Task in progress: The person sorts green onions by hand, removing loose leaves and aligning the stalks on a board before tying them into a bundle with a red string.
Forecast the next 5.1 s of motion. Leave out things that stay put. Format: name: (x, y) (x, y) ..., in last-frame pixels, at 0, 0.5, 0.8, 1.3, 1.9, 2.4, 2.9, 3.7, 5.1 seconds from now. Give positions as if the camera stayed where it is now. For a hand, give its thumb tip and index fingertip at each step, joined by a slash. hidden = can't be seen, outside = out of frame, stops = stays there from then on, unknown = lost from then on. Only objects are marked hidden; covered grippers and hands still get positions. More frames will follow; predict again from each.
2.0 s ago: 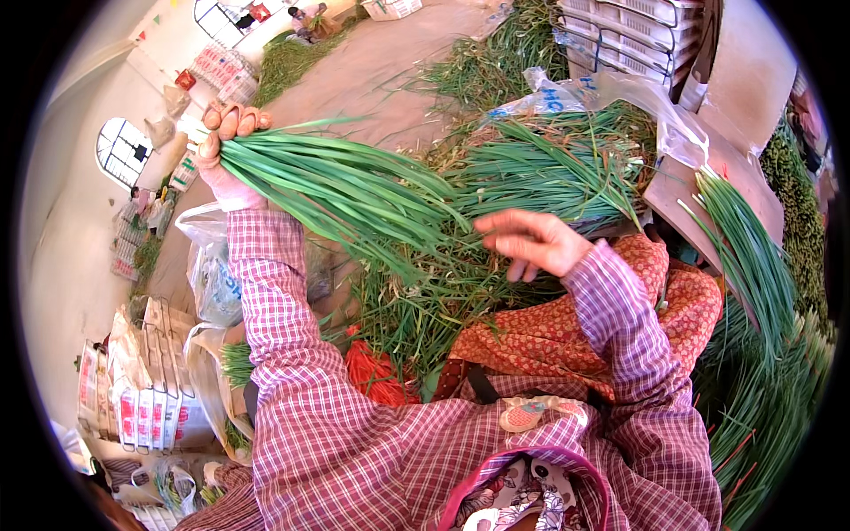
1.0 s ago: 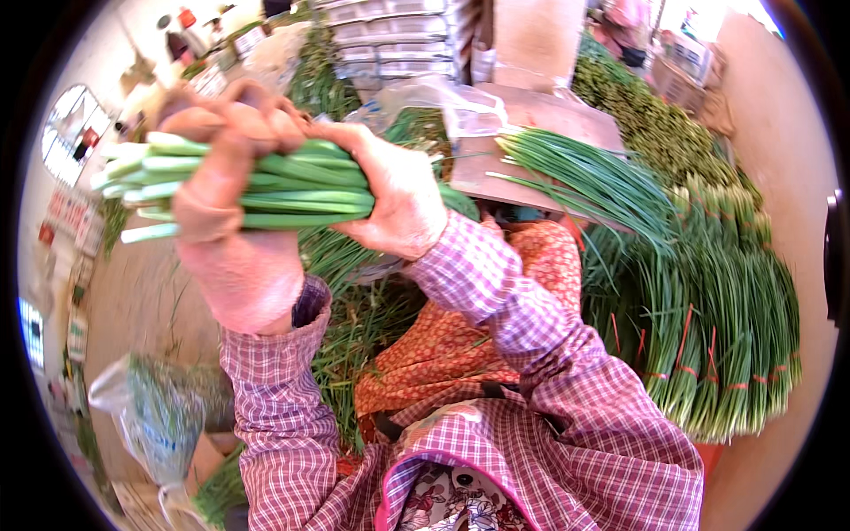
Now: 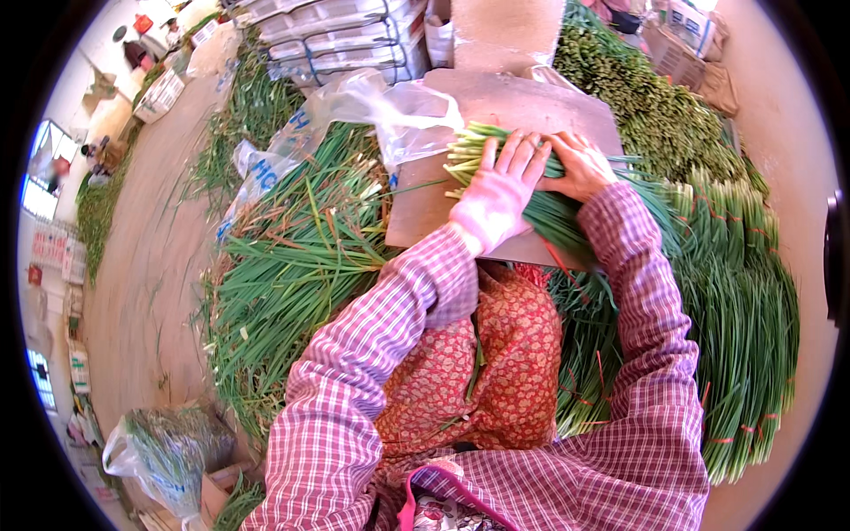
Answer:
bunch of green onions with dry leaves: hidden hidden (296, 261) (306, 239) (306, 229) (276, 260) (274, 258) (317, 259) (131, 341)
left hand: (532, 219)/(546, 146) (422, 210)/(430, 164) (377, 279)/(383, 235) (345, 194)/(336, 184) (357, 216)/(342, 202) (267, 194)/(255, 181) (277, 191)/(261, 180) (325, 223)/(320, 198) (63, 325)/(65, 305)
right hand: (541, 181)/(543, 134) (537, 183)/(548, 138) (538, 177)/(547, 135) (544, 179)/(554, 137) (553, 171)/(568, 121) (375, 230)/(383, 212) (329, 211)/(349, 203) (327, 186)/(327, 197) (190, 398)/(142, 281)

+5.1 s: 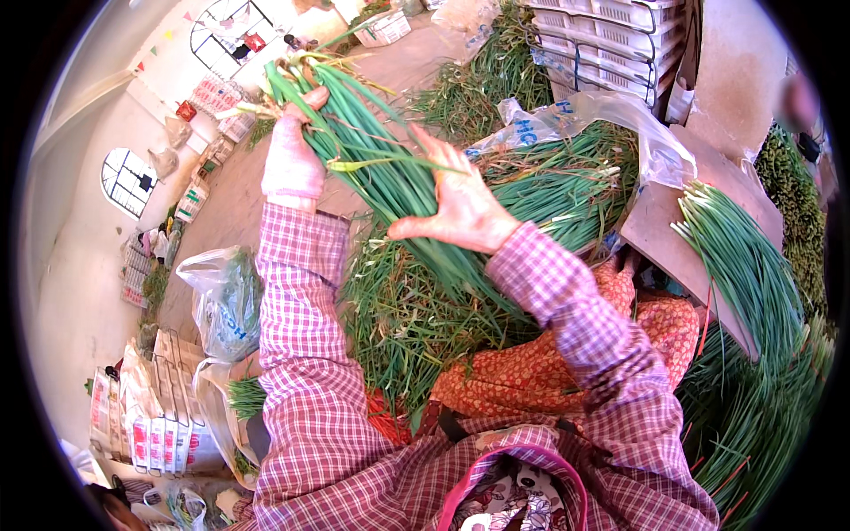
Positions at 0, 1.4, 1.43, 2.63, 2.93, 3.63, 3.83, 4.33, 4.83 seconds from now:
bunch of green onions with dry leaves: (372, 159) (366, 246) (366, 247) (352, 257) (381, 252) (350, 288) (354, 286) (365, 292) (353, 307)
left hand: (313, 97)/(322, 89) (387, 294)/(378, 256) (385, 296)/(376, 258) (348, 295)/(336, 270) (371, 287)/(358, 262) (367, 325)/(363, 292) (371, 329)/(370, 295) (384, 343)/(379, 303) (371, 357)/(363, 313)
right hand: (394, 236)/(421, 125) (374, 249)/(415, 161) (377, 249)/(412, 168) (474, 248)/(473, 232) (423, 251)/(442, 236) (459, 237)/(466, 230) (434, 228)/(445, 222) (423, 232)/(443, 202) (473, 194)/(472, 174)

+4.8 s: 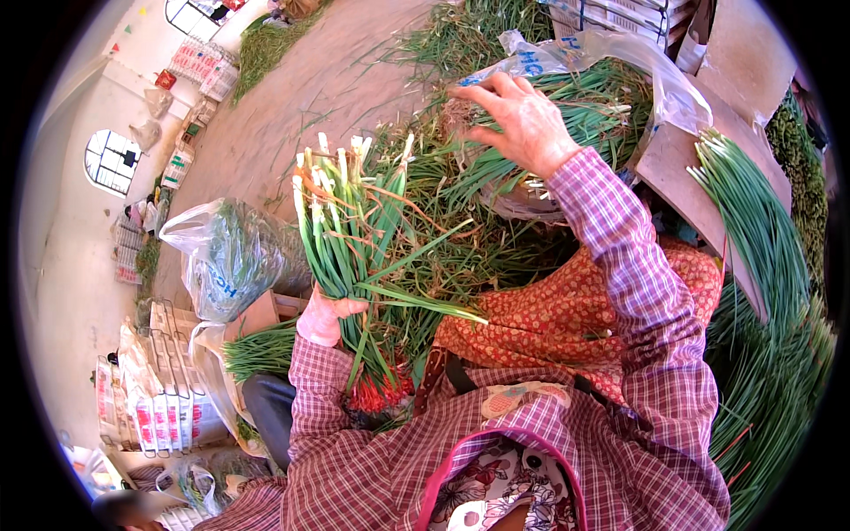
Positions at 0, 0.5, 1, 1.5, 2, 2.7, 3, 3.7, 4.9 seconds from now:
bunch of green onions with dry leaves: (343, 252) (352, 252) (339, 265) (349, 261) (344, 264) (347, 266) (358, 259) (400, 250) (394, 229)
small bunch of peeled green onions: hidden hidden hidden (408, 212) (418, 218) (432, 193) (617, 110) (461, 223) (458, 210)
left hand: (365, 307)/(355, 259) (375, 311)/(367, 249) (359, 310)/(356, 276) (369, 306)/(370, 282) (362, 316)/(363, 283) (373, 319)/(382, 270) (382, 300)/(382, 261) (396, 303)/(427, 260) (388, 241)/(403, 211)
right hand: (472, 120)/(470, 99) (416, 172)/(420, 162) (482, 121)/(498, 119) (434, 166)/(445, 165) (467, 150)/(479, 147) (490, 91)/(470, 106) (620, 28)/(613, 28) (409, 223)/(410, 200) (412, 207)/(419, 190)

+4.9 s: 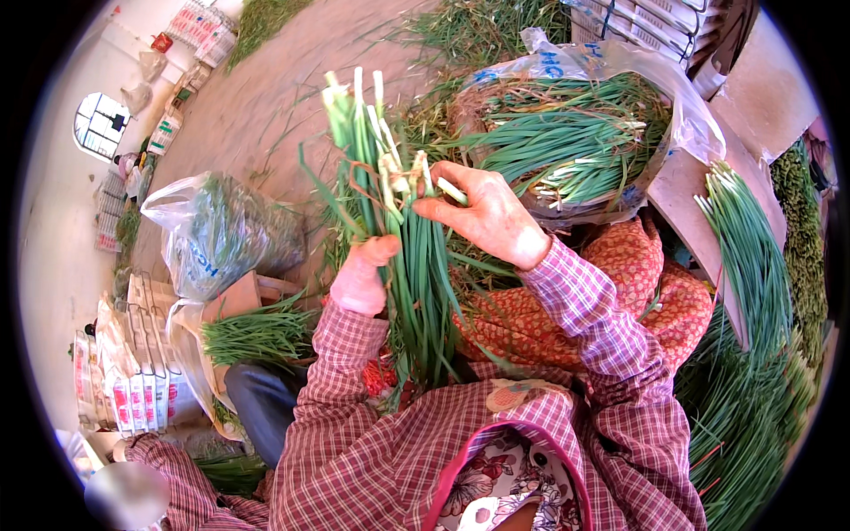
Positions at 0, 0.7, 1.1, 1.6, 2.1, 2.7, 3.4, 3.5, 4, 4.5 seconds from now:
bunch of green onions with dry leaves: (401, 226) (382, 233) (391, 223) (374, 219) (373, 212) (362, 224) (380, 246) (381, 246) (374, 244) (350, 257)
small bunch of peeled green onions: (471, 212) (510, 182) (458, 200) (466, 191) (447, 200) (464, 193) (467, 197) (481, 181) (488, 186) (488, 173)
left hand: (396, 240)/(410, 206) (374, 223)/(396, 208) (394, 221)/(402, 192) (375, 219)/(386, 199) (390, 215)/(377, 177) (365, 226)/(362, 196) (397, 260)/(398, 233) (395, 261)/(396, 233) (390, 265)/(387, 232) (354, 279)/(366, 257)
right hand: (424, 206)/(432, 187) (501, 122)/(498, 128) (413, 193)/(427, 180) (416, 187)/(432, 172) (412, 198)/(426, 181) (423, 188)/(432, 177) (434, 183)/(443, 179) (445, 168)/(456, 164) (427, 195)/(437, 180) (432, 171)/(441, 147)

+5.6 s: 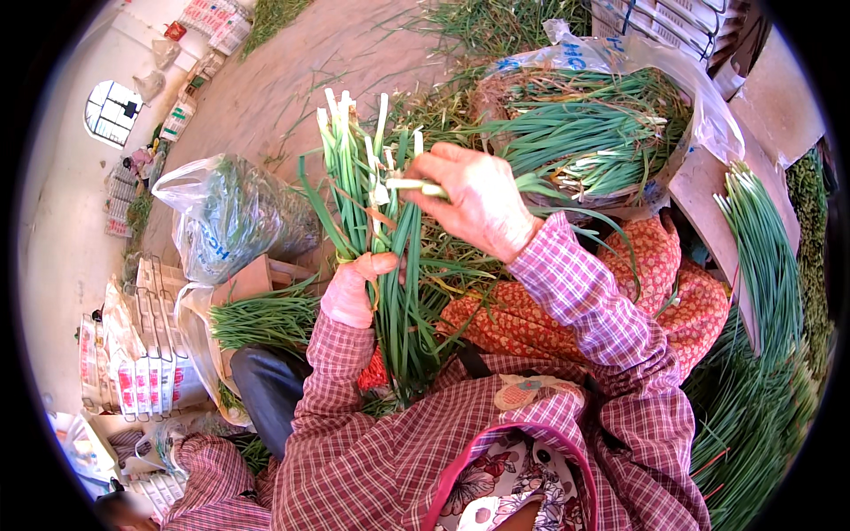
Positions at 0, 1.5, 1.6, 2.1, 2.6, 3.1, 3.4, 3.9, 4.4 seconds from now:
bunch of green onions with dry leaves: (379, 239) (372, 236) (374, 236) (386, 231) (380, 233) (377, 234) (387, 229) (370, 234) (391, 220)
small bunch of peeled green onions: (491, 186) (577, 106) (621, 90) (502, 168) (555, 136) (593, 139) (542, 164) (609, 114) (493, 192)
left hand: (387, 257)/(391, 228) (386, 265)/(404, 250) (384, 262)/(403, 251) (402, 253)/(401, 222) (399, 254)/(400, 220) (403, 254)/(409, 227) (410, 253)/(406, 227) (397, 250)/(393, 211) (418, 239)/(415, 213)
right hand: (412, 200)/(421, 183) (602, 11)/(579, 16) (700, 19)/(678, 8) (415, 181)/(427, 159) (495, 106)/(510, 82) (587, 56)/(575, 60) (497, 97)/(496, 105) (658, 15)/(644, 34) (420, 170)/(440, 163)

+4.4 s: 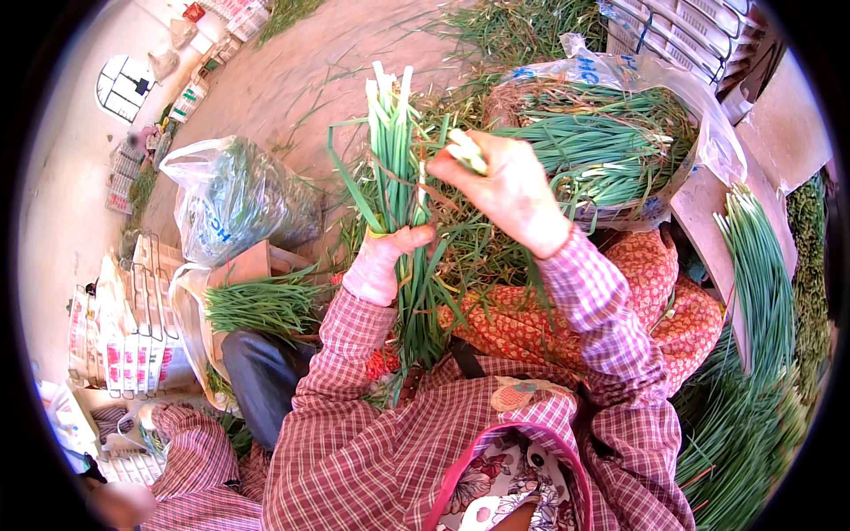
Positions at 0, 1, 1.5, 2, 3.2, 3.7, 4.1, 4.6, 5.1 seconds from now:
bunch of green onions with dry leaves: (401, 212) (380, 176) (432, 156) (433, 156) (406, 170) (380, 180) (388, 188) (405, 178) (376, 190)
small bunch of peeled green onions: (505, 192) (554, 168) (529, 157) (546, 174) (507, 202) (507, 217) (528, 176) (501, 192) (575, 127)
left hand: (427, 232)/(425, 208) (403, 183)/(399, 174) (462, 175)/(462, 156) (455, 180)/(448, 148) (428, 192)/(428, 158) (403, 208)/(399, 181) (414, 208)/(404, 187) (419, 193)/(428, 162) (395, 200)/(398, 186)
right hand: (437, 164)/(455, 160) (488, 85)/(509, 89) (469, 79)/(479, 83) (471, 146)/(481, 134) (442, 177)/(446, 164) (479, 206)/(483, 196) (476, 99)/(491, 114) (439, 146)/(444, 133) (508, 115)/(513, 89)

